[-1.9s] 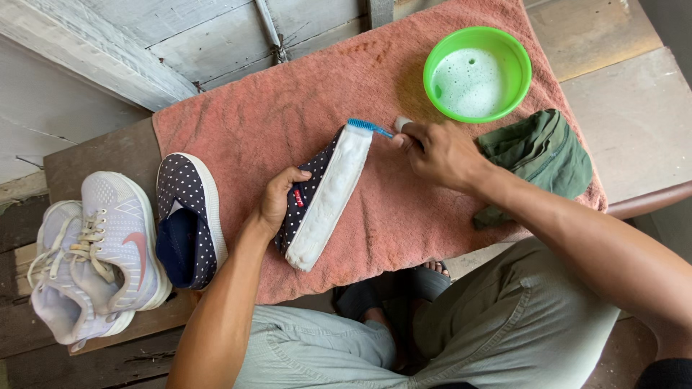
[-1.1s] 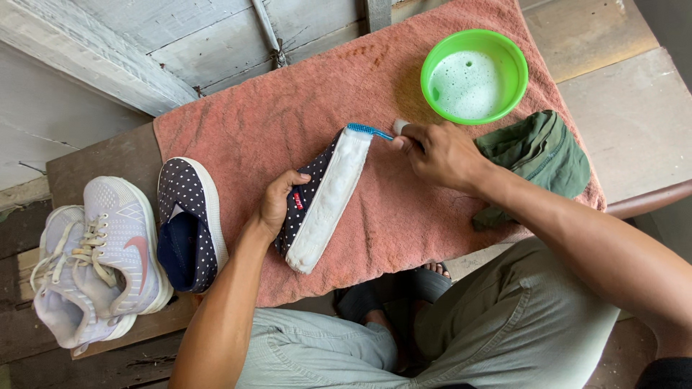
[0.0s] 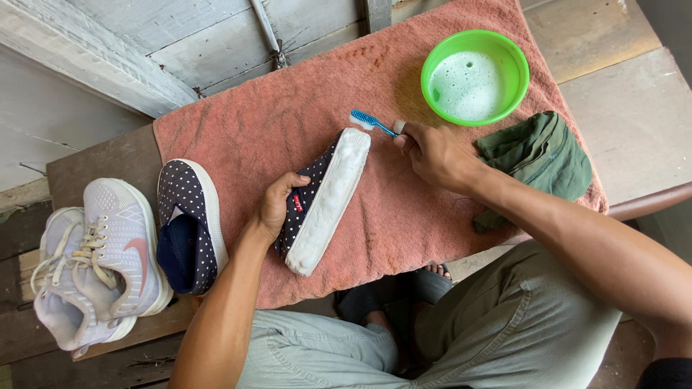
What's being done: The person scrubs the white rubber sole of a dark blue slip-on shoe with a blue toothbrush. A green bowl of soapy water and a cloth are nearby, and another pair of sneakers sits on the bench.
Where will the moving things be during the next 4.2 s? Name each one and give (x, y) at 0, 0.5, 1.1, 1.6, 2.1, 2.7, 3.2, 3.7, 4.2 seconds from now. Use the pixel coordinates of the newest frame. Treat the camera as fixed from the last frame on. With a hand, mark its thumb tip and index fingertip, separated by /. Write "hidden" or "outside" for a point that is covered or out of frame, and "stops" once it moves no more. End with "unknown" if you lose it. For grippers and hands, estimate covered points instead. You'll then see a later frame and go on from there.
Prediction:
left hand: (302, 176)/(311, 182) (303, 176)/(314, 181) (310, 174)/(318, 181) (307, 175)/(313, 182) (312, 177)/(319, 185) (309, 174)/(316, 181) (301, 174)/(314, 179) (288, 173)/(301, 168) (303, 181)/(319, 184)
right hand: (402, 134)/(404, 151) (399, 143)/(399, 152) (412, 146)/(408, 155) (413, 142)/(408, 155) (412, 138)/(409, 153) (409, 137)/(405, 148) (405, 137)/(408, 148) (391, 146)/(391, 161) (402, 143)/(403, 157)

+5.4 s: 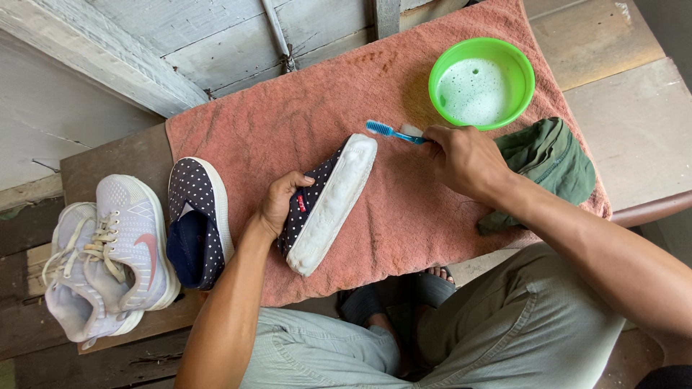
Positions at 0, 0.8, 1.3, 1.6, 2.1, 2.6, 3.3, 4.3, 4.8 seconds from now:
blue toothbrush: (402, 135) (388, 146) (388, 144) (388, 146) (391, 135) (390, 138) (383, 150) (388, 136) (386, 134)
right hand: (433, 144)/(432, 158) (414, 152)/(414, 170) (414, 151)/(412, 167) (412, 153)/(413, 170) (419, 145)/(421, 157) (421, 146)/(416, 154) (413, 161)/(410, 168) (416, 150)/(409, 155) (411, 145)/(413, 157)

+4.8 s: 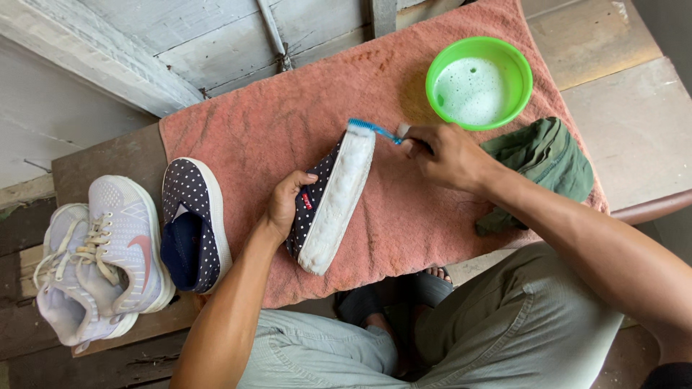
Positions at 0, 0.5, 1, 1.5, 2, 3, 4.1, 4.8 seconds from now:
blue toothbrush: (384, 132) (389, 128) (384, 140) (379, 151) (392, 122) (391, 130) (379, 151) (387, 140)
right hand: (409, 143)/(411, 156) (418, 136)/(411, 147) (414, 157)/(410, 152) (410, 164)/(411, 168) (420, 134)/(418, 150) (420, 143)/(425, 149) (409, 162)/(412, 170) (412, 155)/(418, 160)

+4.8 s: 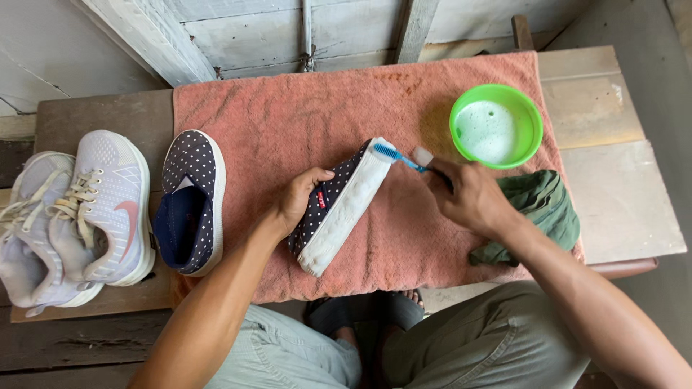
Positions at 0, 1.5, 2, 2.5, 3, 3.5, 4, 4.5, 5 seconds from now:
blue toothbrush: (407, 161) (406, 154) (403, 159) (406, 157) (395, 173) (393, 177) (389, 185) (393, 175) (382, 194)
right hand: (427, 180)/(431, 186) (428, 171)/(432, 181) (428, 177)/(428, 184) (430, 172)/(434, 178) (420, 187)/(419, 197) (421, 187)/(421, 200) (415, 196)/(419, 205) (419, 188)/(418, 195) (412, 201)/(415, 207)

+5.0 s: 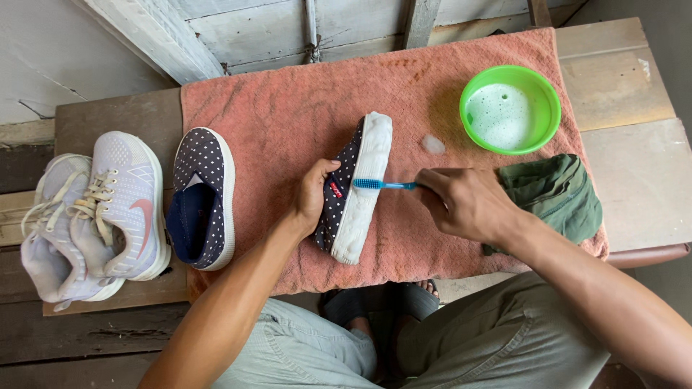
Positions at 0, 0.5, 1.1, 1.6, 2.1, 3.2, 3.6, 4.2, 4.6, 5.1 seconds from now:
blue toothbrush: (391, 185) (401, 148) (416, 133) (397, 169) (408, 146) (398, 176) (388, 196) (400, 168) (390, 192) (402, 160)
right hand: (422, 191)/(425, 198) (424, 162)/(431, 165) (440, 155)/(440, 160) (425, 181)/(426, 189) (431, 159)/(439, 164) (425, 187)/(427, 191) (415, 201)/(415, 201) (424, 180)/(428, 185) (416, 198)/(420, 198) (427, 169)/(427, 174)

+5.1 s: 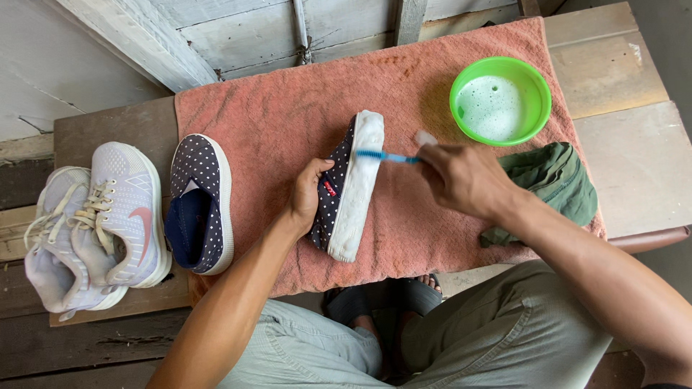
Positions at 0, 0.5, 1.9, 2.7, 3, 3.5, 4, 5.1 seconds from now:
blue toothbrush: (395, 158) (386, 185) (395, 162) (388, 180) (385, 186) (395, 166) (381, 197) (382, 203)
left hand: (339, 161)/(328, 177) (338, 158)/(324, 173) (337, 158)/(322, 174) (337, 157)/(323, 173) (336, 157)/(323, 171) (342, 159)/(327, 175) (331, 158)/(323, 173) (320, 158)/(325, 167)
right hand: (420, 165)/(421, 170) (415, 189)/(415, 193) (425, 171)/(419, 173) (416, 189)/(412, 185) (414, 192)/(409, 192) (423, 177)/(423, 176) (409, 199)/(406, 206) (409, 205)/(408, 203)

